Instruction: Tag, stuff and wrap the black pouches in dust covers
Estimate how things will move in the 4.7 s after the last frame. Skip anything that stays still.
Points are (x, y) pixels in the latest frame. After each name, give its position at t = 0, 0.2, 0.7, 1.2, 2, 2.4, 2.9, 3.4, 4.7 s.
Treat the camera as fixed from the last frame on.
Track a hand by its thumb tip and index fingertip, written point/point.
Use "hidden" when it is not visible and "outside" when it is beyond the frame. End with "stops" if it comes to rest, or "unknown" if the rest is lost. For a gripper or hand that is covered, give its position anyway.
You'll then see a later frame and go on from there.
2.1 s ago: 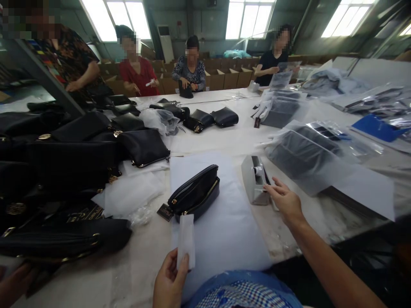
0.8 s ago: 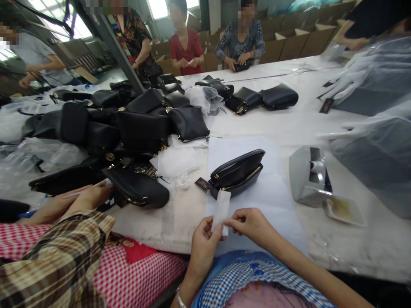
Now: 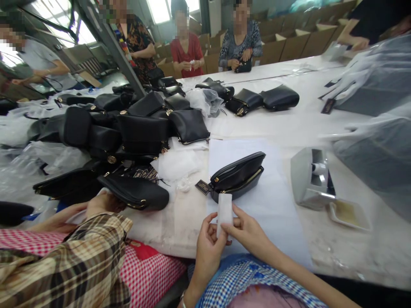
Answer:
black leather pouch: (238, 176) (238, 176) (238, 176) (238, 176) (242, 187) (250, 204) (247, 203) (250, 192) (248, 198)
small white paper sleeve: (225, 214) (223, 213) (224, 206) (224, 214) (214, 204) (210, 205) (206, 207) (201, 208) (201, 208)
left hand: (225, 226)/(216, 214) (223, 225)/(212, 211) (230, 219)/(230, 200) (227, 194)/(228, 199) (215, 205)/(215, 180) (198, 211)/(210, 194) (234, 208)/(237, 190) (240, 202)/(247, 183) (238, 207)/(245, 185)
right hand: (224, 221)/(222, 206) (219, 220)/(216, 215) (223, 216)/(225, 195) (234, 213)/(231, 194) (271, 191)/(250, 178) (281, 223)/(261, 213) (266, 222)/(254, 214) (342, 208)/(341, 192) (251, 151)/(251, 144)

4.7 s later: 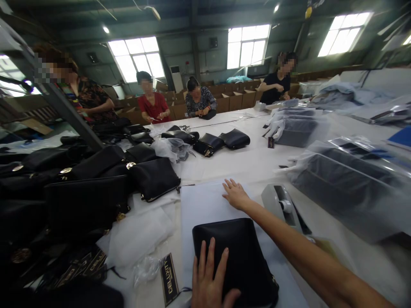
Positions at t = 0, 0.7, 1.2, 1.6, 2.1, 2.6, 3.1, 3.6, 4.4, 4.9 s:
white translucent wrapping sheet: (215, 205) (212, 208) (228, 237) (227, 244) (229, 243) outside (245, 304) (231, 272) (231, 255) (231, 252)
left hand: (225, 284)/(226, 250) (203, 241)/(205, 219) (220, 250)/(228, 249) (225, 286)/(230, 271) (230, 305)/(233, 274) outside/(233, 277) outside/(239, 295) (219, 281)/(228, 278) (215, 255)/(216, 252) (211, 247)/(212, 236)
right hand: (224, 195)/(222, 186) (229, 196)/(227, 197) (257, 239)/(245, 232) (269, 266)/(253, 260) outside outside (265, 296)/(264, 301) (256, 297)/(245, 273) (248, 250)/(244, 249) (244, 249)/(242, 245)

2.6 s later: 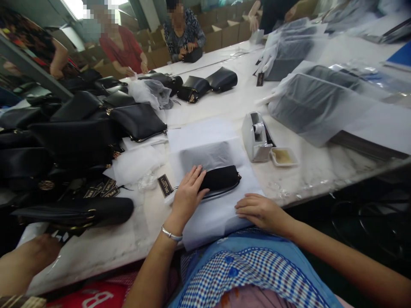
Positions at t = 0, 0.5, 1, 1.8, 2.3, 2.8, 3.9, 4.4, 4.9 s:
white translucent wrapping sheet: (212, 192) (214, 183) (205, 169) (207, 161) (206, 158) (207, 160) (212, 165) (210, 165) (209, 163)
left hand: (208, 189)/(207, 171) (210, 203)/(209, 176) (196, 173)/(202, 171) (194, 162)/(196, 162) (190, 157)/(191, 151) (213, 171)/(215, 162) (209, 171)/(215, 163) (208, 171)/(215, 162) (213, 172)/(214, 162)
right hand: (242, 215)/(236, 216) (225, 172)/(226, 178) (220, 176)/(213, 164) (219, 156)/(216, 156) (215, 155)/(216, 154) (218, 149)/(216, 148) (265, 153)/(263, 156) (251, 155)/(248, 159) (213, 151)/(217, 147)

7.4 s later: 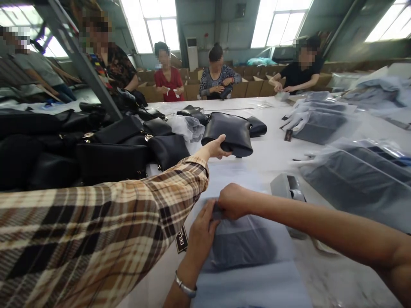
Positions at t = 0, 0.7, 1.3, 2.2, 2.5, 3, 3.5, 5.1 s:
black leather pouch: (236, 235) (231, 232) (227, 196) (337, 188) (344, 182) stops
black leather pouch: (228, 133) (228, 133) (228, 133) (228, 133) (228, 133) (271, 147) (272, 151) (269, 235)
white translucent wrapping sheet: (236, 229) (229, 226) (225, 196) (336, 188) (344, 182) stops
left hand: (214, 220)/(214, 200) (211, 224)/(228, 211) (207, 217)/(201, 200) (259, 223)/(256, 206) (259, 194)/(252, 186) (270, 149)/(248, 153) (257, 150)/(250, 151) (189, 249)/(181, 232)
right hand: (223, 216)/(225, 209) (249, 274)/(235, 240) (248, 208)/(239, 190) (371, 192)/(374, 188) (383, 211)/(369, 199) (336, 206)/(325, 200) (323, 184)/(316, 181) (277, 228)/(273, 204)

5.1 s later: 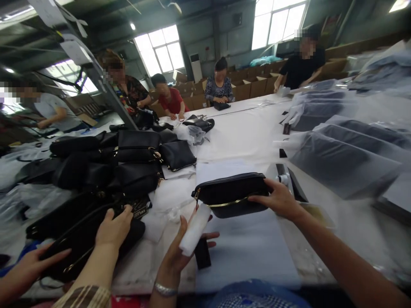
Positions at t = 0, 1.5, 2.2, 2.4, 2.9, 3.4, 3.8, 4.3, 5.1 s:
black leather pouch: (231, 194) (231, 211) (231, 211) (232, 213) stops
white translucent wrapping sheet: (244, 240) (244, 240) (244, 240) (244, 240) (244, 240) (221, 169) (222, 168) (228, 176) (233, 190)
left hand: (185, 214)/(183, 208) (217, 219)/(209, 200) (215, 215)/(208, 201) (215, 216)/(208, 202) (214, 219)/(210, 203) (214, 218)/(209, 202) (213, 180)/(212, 167) (215, 187)/(218, 188) (217, 203)/(222, 203)
right hand: (249, 197)/(250, 183) (252, 217)/(257, 200) (310, 213)/(311, 208) (282, 190)/(277, 183) (232, 173)/(232, 168) (235, 167)/(233, 169) (236, 166)/(233, 163) (244, 183)/(240, 184) (273, 188)/(262, 187)

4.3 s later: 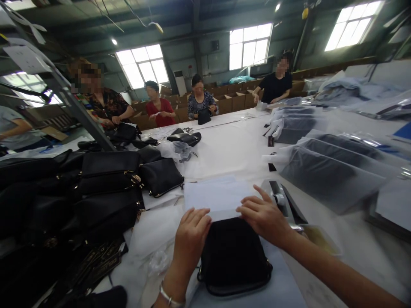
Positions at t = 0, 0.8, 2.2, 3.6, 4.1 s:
white translucent wrapping sheet: (223, 207) (229, 223) (236, 272) (235, 257) (236, 248)
left hand: (207, 221)/(212, 222) (211, 242)/(217, 241) (235, 274)/(231, 243) (223, 257)/(229, 249) (232, 246)/(229, 241)
right hand: (242, 212)/(236, 213) (273, 215)/(260, 214) outside (244, 250)/(243, 246) (252, 243)/(246, 240)

